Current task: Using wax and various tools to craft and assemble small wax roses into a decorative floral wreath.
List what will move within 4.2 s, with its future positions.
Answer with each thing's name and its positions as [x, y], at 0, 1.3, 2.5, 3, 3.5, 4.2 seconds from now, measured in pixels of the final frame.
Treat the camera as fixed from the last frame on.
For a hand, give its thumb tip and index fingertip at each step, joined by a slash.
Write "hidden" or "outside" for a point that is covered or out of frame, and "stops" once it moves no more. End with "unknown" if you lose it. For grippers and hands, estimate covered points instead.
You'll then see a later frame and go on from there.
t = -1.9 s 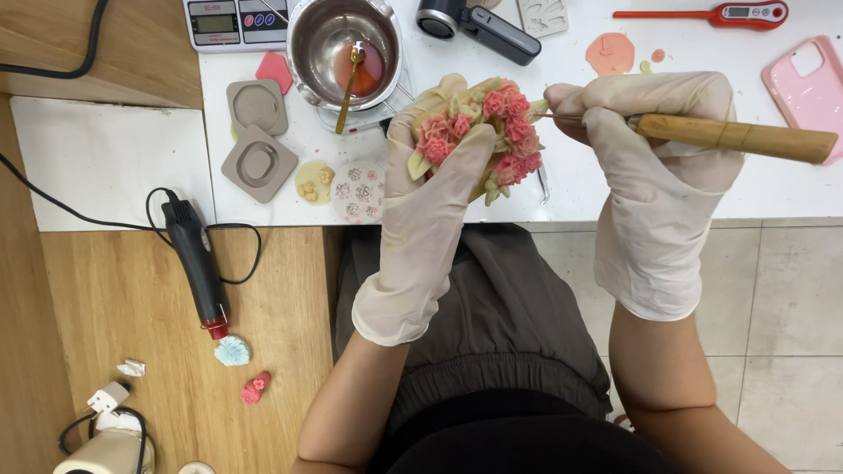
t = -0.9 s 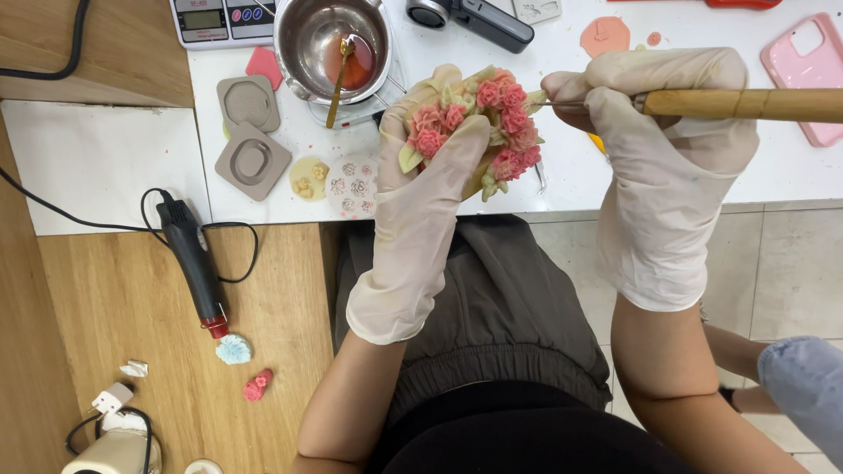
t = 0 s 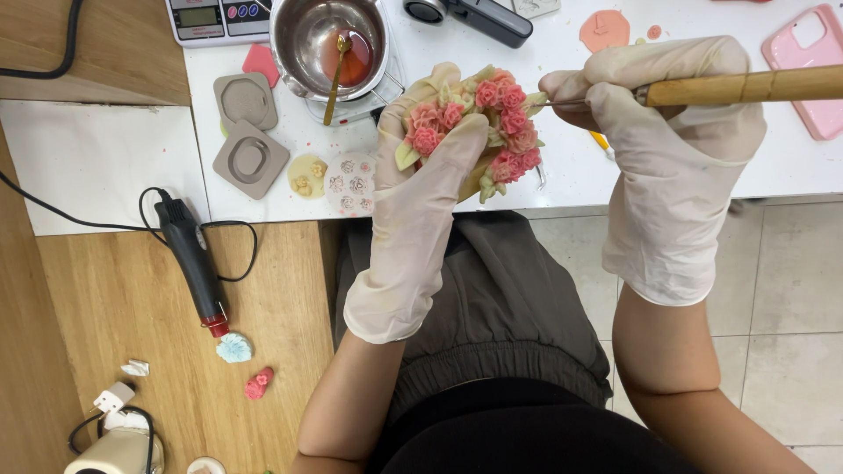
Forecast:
wooden-handled needle tool: [695, 92] [697, 76] [695, 66] [692, 67] [696, 63] [691, 74]
right hand: [605, 83]/[629, 74] [612, 76]/[633, 71] [613, 67]/[617, 71] [604, 73]/[619, 76] [614, 66]/[615, 67] [600, 74]/[622, 74]

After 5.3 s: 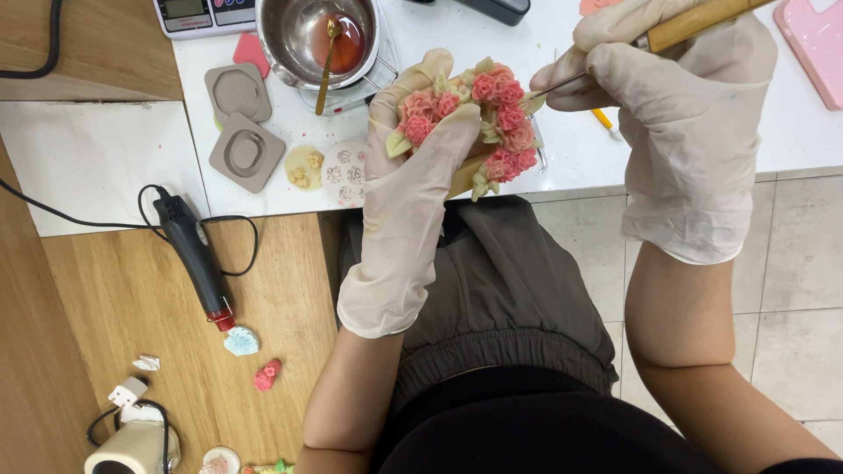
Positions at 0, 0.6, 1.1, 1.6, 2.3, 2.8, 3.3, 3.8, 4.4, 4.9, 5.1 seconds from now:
pink wax rose wreath: [465, 125] [466, 127] [465, 124] [464, 123] [467, 121] [501, 123] [488, 96] [477, 87] [465, 89] [444, 79] [444, 88]
wooden-handled needle tool: [663, 36] [654, 38] [666, 34] [655, 34] [692, 27] [826, 25] [741, 94] [666, 222] [722, 172] [673, 184] [588, 200]
left hand: [463, 112]/[437, 62] [465, 113]/[439, 65] [461, 110]/[437, 63] [460, 111]/[436, 61] [461, 109]/[437, 60] [483, 97]/[473, 32] [471, 77]/[454, 35] [372, 89]/[432, 31] [367, 78]/[439, 40] [369, 85]/[398, 25] [376, 108]/[379, 43]
right hand: [601, 42]/[588, 46] [604, 49]/[589, 46] [619, 43]/[604, 54] [605, 48]/[591, 48] [628, 35]/[616, 35] outside/[801, 39] [661, 47]/[652, 67] [582, 126]/[612, 146] [663, 73]/[687, 102] [574, 137]/[612, 145] [513, 107]/[542, 121]

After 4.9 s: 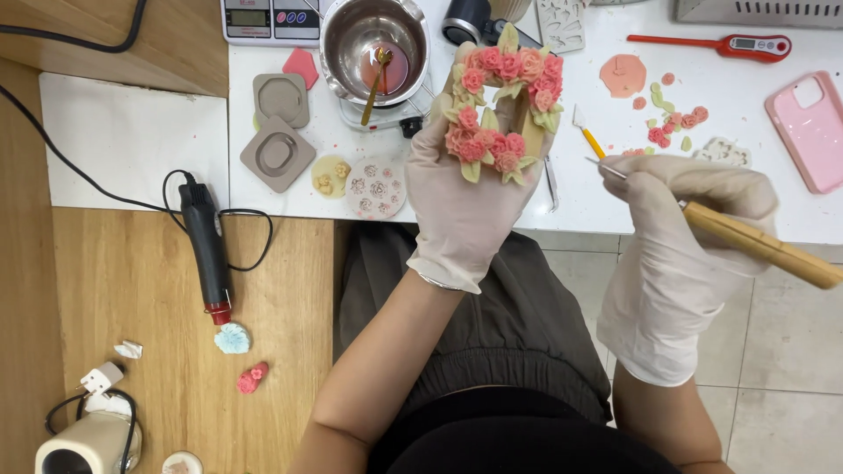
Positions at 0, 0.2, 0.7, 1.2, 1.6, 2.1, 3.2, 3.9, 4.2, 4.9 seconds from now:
pink wax rose wreath: [506, 107] [511, 113] [519, 118] [517, 124] [515, 123] stops
wooden-handled needle tool: [711, 221] [633, 226] [581, 206] [590, 205] [590, 202] [587, 201] stops
left hand: [440, 101]/[473, 55] [447, 120]/[461, 66] [456, 106]/[476, 59] [454, 108]/[477, 62] [452, 109]/[473, 66] [455, 108]/[474, 66] [454, 104]/[489, 71] [451, 102]/[496, 79] [449, 103]/[494, 81] [512, 137]/[498, 109]
right hand: [623, 170]/[659, 181] [574, 136]/[601, 150] [533, 139]/[556, 147] [539, 137]/[560, 150] [535, 139]/[558, 150] [532, 140]/[553, 145] [531, 135]/[550, 143] [537, 134]/[551, 151] [531, 140]/[548, 147] [529, 136]/[547, 148]

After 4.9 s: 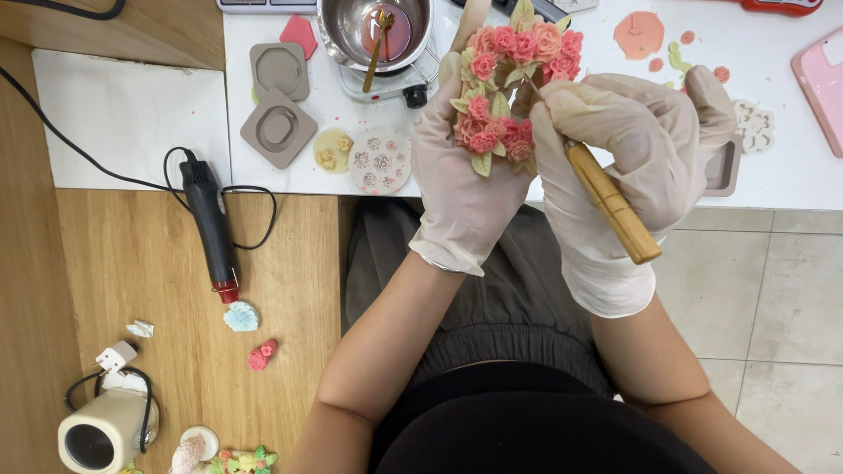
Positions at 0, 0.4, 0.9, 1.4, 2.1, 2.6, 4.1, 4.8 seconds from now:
pink wax rose wreath: [515, 87] [515, 85] [513, 87] [514, 88] [514, 87] [516, 90] [522, 108] [523, 104]
wooden-handled needle tool: [590, 169] [587, 168] [583, 166] [582, 169] [582, 167] [589, 167] [665, 129] [672, 129]
left hand: [515, 106]/[500, 76] [481, 87]/[497, 72] [464, 80]/[491, 60] [470, 86]/[494, 69] [476, 90]/[499, 79] [452, 73]/[496, 49] [474, 78]/[508, 43] [473, 72]/[510, 43]
right hand: [535, 102]/[554, 113] [532, 101]/[551, 110] [528, 109]/[548, 114] [526, 111]/[549, 111] [525, 105]/[547, 110] [529, 103]/[548, 114] [565, 95]/[595, 104] [573, 91]/[604, 112]

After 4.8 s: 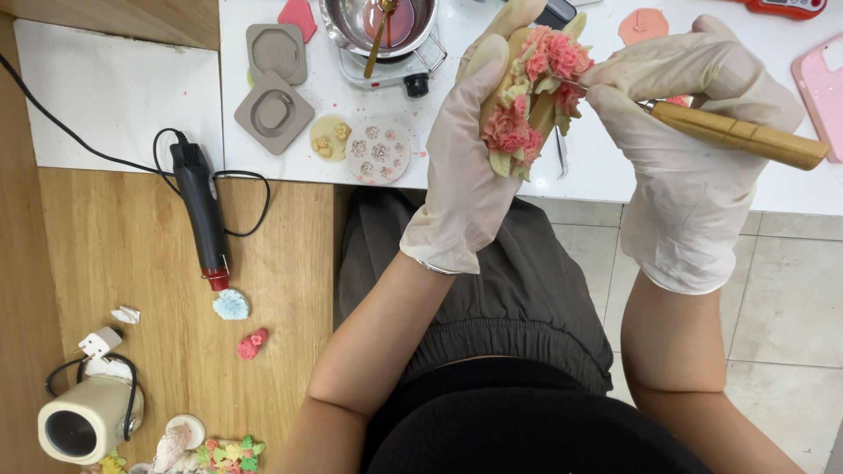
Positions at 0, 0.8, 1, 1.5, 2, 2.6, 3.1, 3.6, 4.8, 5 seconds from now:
pink wax rose wreath: [535, 96] [532, 96] [534, 93] [531, 94] [534, 94] [567, 84] [667, 135] [543, 54] [523, 68] [518, 70]
wooden-handled needle tool: [693, 121] [684, 117] [693, 114] [685, 114] [683, 115] outside outside [839, 130] [663, 203] [663, 210]
left hand: [486, 61]/[524, 33] [486, 61]/[523, 33] [487, 61]/[523, 34] [484, 63]/[517, 33] [488, 62]/[515, 27] [506, 40]/outside [584, 52]/[674, 4] [485, 9]/outside [470, 41]/outside [459, 32]/outside
right hand: [593, 80]/[624, 102] [586, 78]/[620, 107] [592, 74]/[624, 102] [587, 77]/[614, 106] [588, 80]/[617, 100] [787, 29]/[799, 57] outside [790, 78]/[804, 97] [635, 181]/[627, 157] [633, 189]/[641, 160]

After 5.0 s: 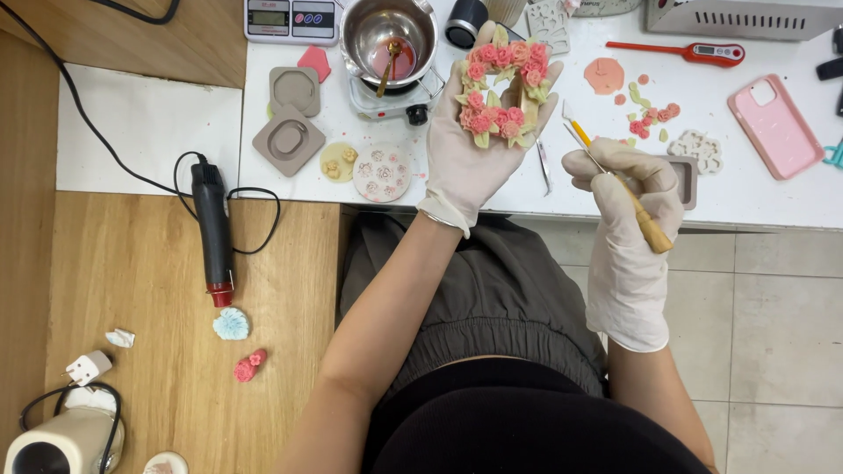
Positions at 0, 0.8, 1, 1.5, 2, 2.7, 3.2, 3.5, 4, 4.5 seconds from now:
pink wax rose wreath: [504, 92] [506, 92] [507, 94] [504, 95] [508, 97] [513, 101] [520, 107] [518, 103] [498, 95] [502, 99]
wooden-handled needle tool: [627, 195] [576, 198] [583, 199] [578, 197] [581, 192] [598, 203] [586, 167] [553, 187] [603, 159] [611, 147]
left hand: [457, 63]/[490, 30] [453, 61]/[514, 46] [455, 59]/[515, 45] [457, 60]/[511, 50] [462, 64]/[513, 54] [517, 111]/[510, 68] [475, 79]/[511, 72] [469, 79]/[506, 70] [466, 93]/[480, 58] [452, 94]/[494, 72]
right hand: [602, 178]/[607, 157] [549, 184]/[556, 183] [556, 185]/[563, 184] [553, 180]/[561, 186] [555, 179]/[561, 183] [568, 186]/[583, 180] [544, 157]/[560, 146] [529, 165]/[544, 154] [601, 141]/[583, 129] [623, 133]/[592, 116]

